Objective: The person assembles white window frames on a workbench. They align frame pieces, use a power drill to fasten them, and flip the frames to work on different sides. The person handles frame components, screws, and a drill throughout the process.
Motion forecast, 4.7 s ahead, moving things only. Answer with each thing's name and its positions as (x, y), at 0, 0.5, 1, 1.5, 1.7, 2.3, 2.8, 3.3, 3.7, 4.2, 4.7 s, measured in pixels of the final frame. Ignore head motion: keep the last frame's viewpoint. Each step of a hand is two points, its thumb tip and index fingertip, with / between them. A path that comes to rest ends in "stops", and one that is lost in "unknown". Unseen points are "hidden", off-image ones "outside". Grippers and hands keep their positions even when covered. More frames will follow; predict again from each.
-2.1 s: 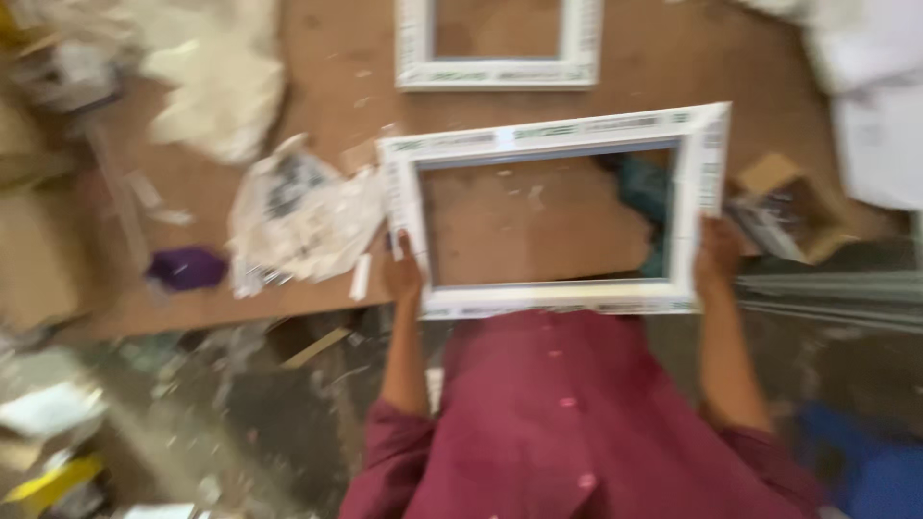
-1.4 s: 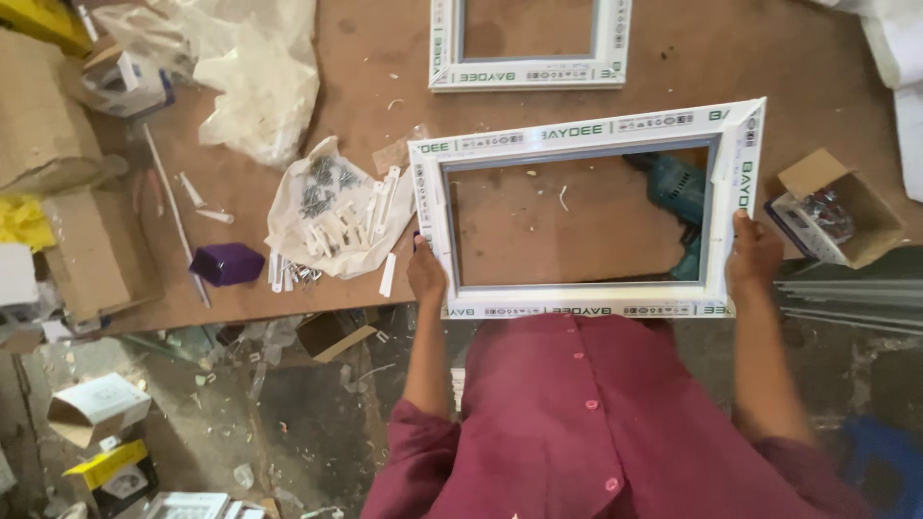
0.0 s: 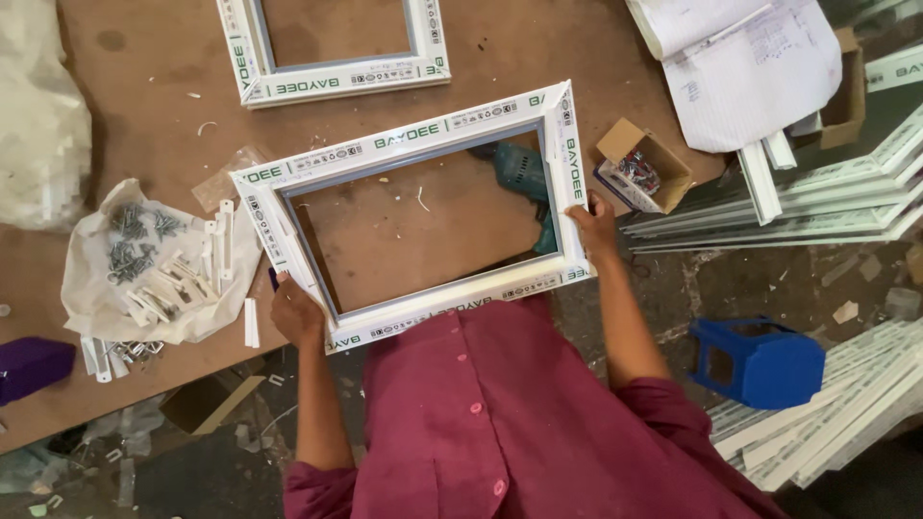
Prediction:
large white window frame: (425, 223) (460, 216) (450, 214) (432, 214) (435, 212) (394, 194) (322, 183) (404, 261) (439, 355) (459, 305) (462, 276)
teal power drill: (525, 179) (525, 179) (525, 179) (525, 179) (525, 179) (525, 179) (525, 179) (525, 179) (525, 179) (546, 167) (552, 169)
left hand: (281, 274)/(298, 282) (306, 271)/(316, 283) (328, 276)/(298, 266) (315, 272)/(272, 262) (317, 266)/(269, 258) (254, 265)/(176, 250) (110, 312)/(1, 287) (297, 280)/(273, 277) (344, 364)/(338, 385) (273, 390)/(174, 372) (259, 397)/(227, 278)
right hand: (570, 209)/(572, 206) (586, 217)/(590, 202) (583, 212)/(586, 198) (569, 204)/(578, 200) (573, 208)/(585, 205) (571, 200)/(577, 189) (429, 267)/(427, 261) (445, 272)/(455, 288) (570, 212)/(572, 212) (577, 186)/(580, 176) (611, 197)/(605, 196)

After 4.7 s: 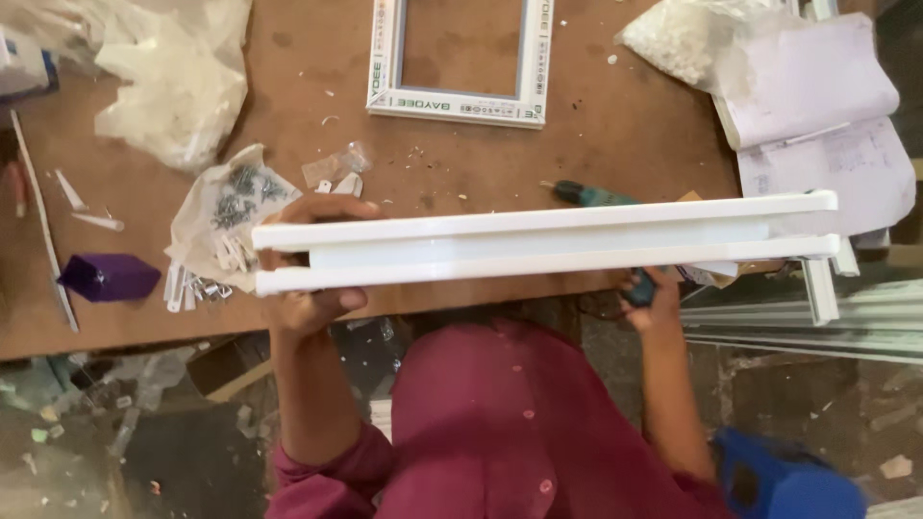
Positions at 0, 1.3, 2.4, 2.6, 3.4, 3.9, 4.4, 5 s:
large white window frame: (545, 242) (574, 192) (541, 188) (542, 185) (520, 197) (512, 203) (558, 198) (609, 195)
teal power drill: (613, 205) (509, 318) (508, 336) (480, 307) (459, 288) (463, 271) (473, 268) (469, 278)
left hand: (366, 296)/(360, 206) (425, 253)/(388, 215) (417, 253)/(388, 218) (421, 249)/(386, 215) (422, 254)/(386, 218) (417, 259)/(387, 219) (413, 269)/(377, 235) (458, 275)/(457, 263)
right hand: (651, 261)/(645, 260) (581, 352)/(571, 337) (585, 363)/(595, 317) (573, 327)/(576, 323) (550, 298)/(549, 293) (545, 278)/(542, 265) stops

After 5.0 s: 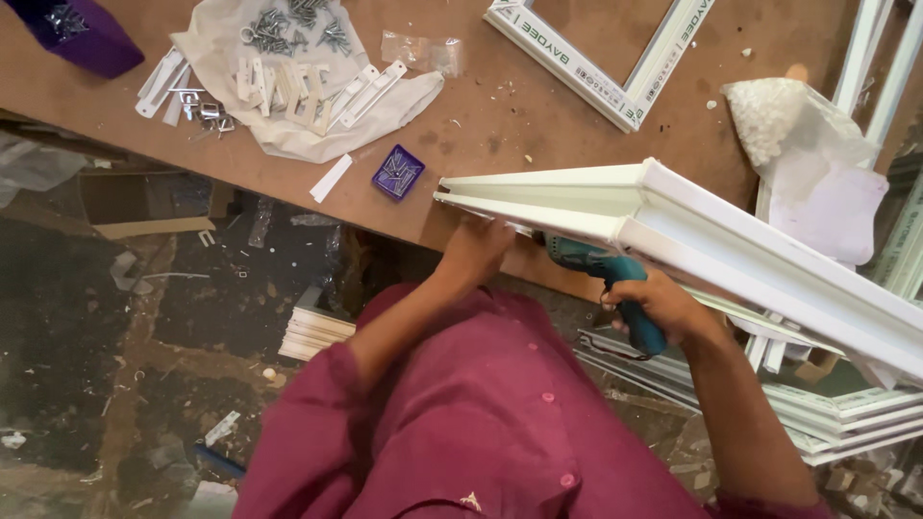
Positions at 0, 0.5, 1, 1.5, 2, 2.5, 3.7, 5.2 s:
large white window frame: (689, 252) (691, 245) (676, 247) (680, 244) (683, 246) (696, 228) (695, 212) (695, 223)
left hand: (501, 245)/(506, 233) (517, 226)/(528, 203) (521, 227)/(526, 195) (517, 229)/(522, 208) (521, 227)/(523, 207) (518, 233)/(518, 220) stops
right hand: (609, 297)/(604, 283) (616, 297)/(609, 285) (620, 298)/(615, 290) (623, 299)/(618, 284) (627, 301)/(624, 301) (626, 304)/(618, 289) (629, 299)/(629, 280) (625, 300)/(622, 279)

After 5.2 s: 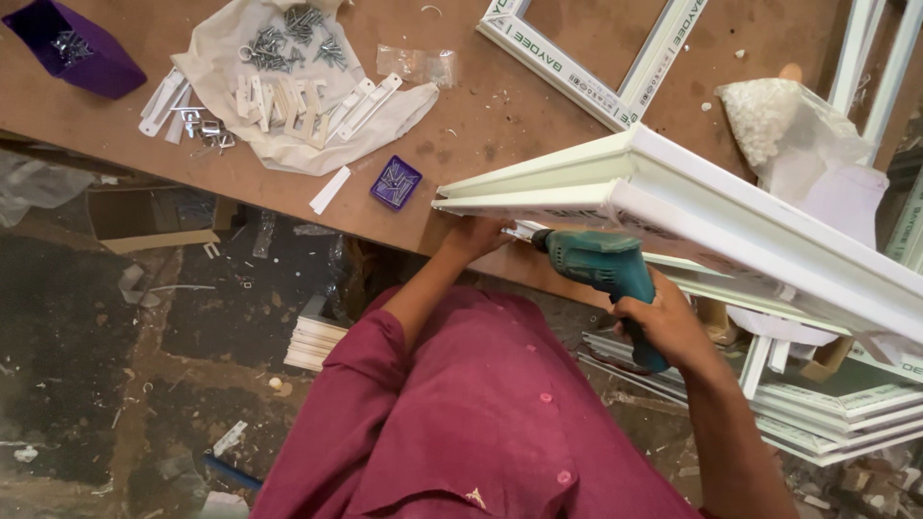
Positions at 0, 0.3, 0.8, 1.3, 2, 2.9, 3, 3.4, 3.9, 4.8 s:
large white window frame: (685, 228) (686, 225) (687, 221) (689, 225) (688, 234) (665, 268) (666, 268) (672, 272) (679, 265) (688, 253)
teal power drill: (604, 265) (603, 265) (603, 263) (603, 263) (598, 264) (577, 277) (576, 277) (574, 276) (582, 271) (583, 263)
left hand: (512, 239)/(512, 227) (511, 240)/(510, 227) (511, 240)/(511, 227) (510, 241)/(509, 229) (509, 240)/(509, 228) (508, 220)/(512, 203) (509, 221)/(513, 203) (509, 219)/(511, 207) (514, 229)/(512, 201) (506, 229)/(512, 206)
right hand: (617, 307)/(613, 286) (614, 307)/(612, 284) (615, 306)/(614, 285) (614, 306)/(612, 283) (610, 302)/(605, 274) (609, 293)/(614, 302) (607, 293)/(612, 304) (603, 292)/(610, 305) (609, 296)/(618, 309) (598, 295)/(604, 294)

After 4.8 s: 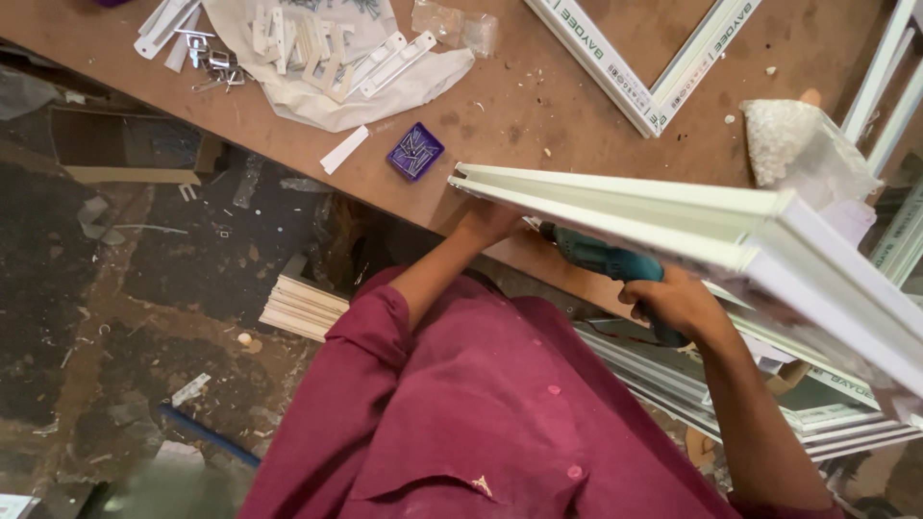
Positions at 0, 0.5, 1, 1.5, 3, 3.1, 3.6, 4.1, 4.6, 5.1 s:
large white window frame: (714, 259) (707, 247) (694, 236) (682, 237) (700, 6) outside (653, 14) (675, 32) (825, 59) (886, 146)
teal power drill: (613, 258) (604, 252) (599, 248) (586, 247) (583, 302) (577, 302) (548, 308) (541, 310) (540, 302) (531, 305)
left hand: (529, 213)/(539, 190) (527, 213)/(538, 192) (521, 218)/(526, 194) (522, 218)/(529, 200) outside outside outside outside outside (862, 103)/outside
right hand: (625, 293)/(629, 291) (621, 286)/(623, 277) (621, 285)/(621, 264) (619, 286)/(621, 278) (663, 369)/(650, 348) (649, 361)/(634, 345) (600, 356)/(587, 339) (590, 354)/(574, 344) (592, 346)/(571, 333) (583, 349)/(561, 342)

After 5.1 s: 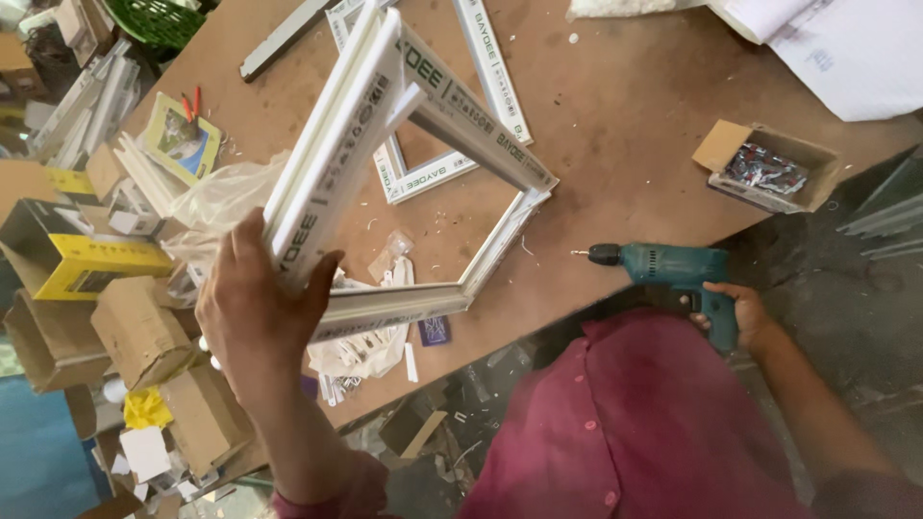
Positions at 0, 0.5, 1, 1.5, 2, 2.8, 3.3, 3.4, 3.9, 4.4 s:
large white window frame: (397, 195) (375, 188) (382, 184) (401, 224) (452, 271) (547, 264) (516, 280) (512, 282) (544, 270) (538, 270)
teal power drill: (678, 270) (670, 260) (654, 206) (640, 212) (650, 218) stops
left hand: (335, 256)/(258, 212) (313, 229)/(237, 228) (285, 206)/(263, 203) (300, 269)/(279, 253) (325, 365)/(355, 362) (422, 351)/(439, 357) (432, 360)/(423, 347) (438, 367)/(426, 347) (461, 395)/(438, 349) (465, 388)/(445, 354)
right hand: (707, 284)/(687, 299) (705, 273)/(687, 279) (691, 220)/(715, 218) (631, 251)/(701, 223) (600, 168)/(571, 181) (677, 220)/(668, 208) (680, 236)/(661, 218) (680, 248)/(662, 213) (702, 283)/(686, 233) (699, 277)/(685, 216)

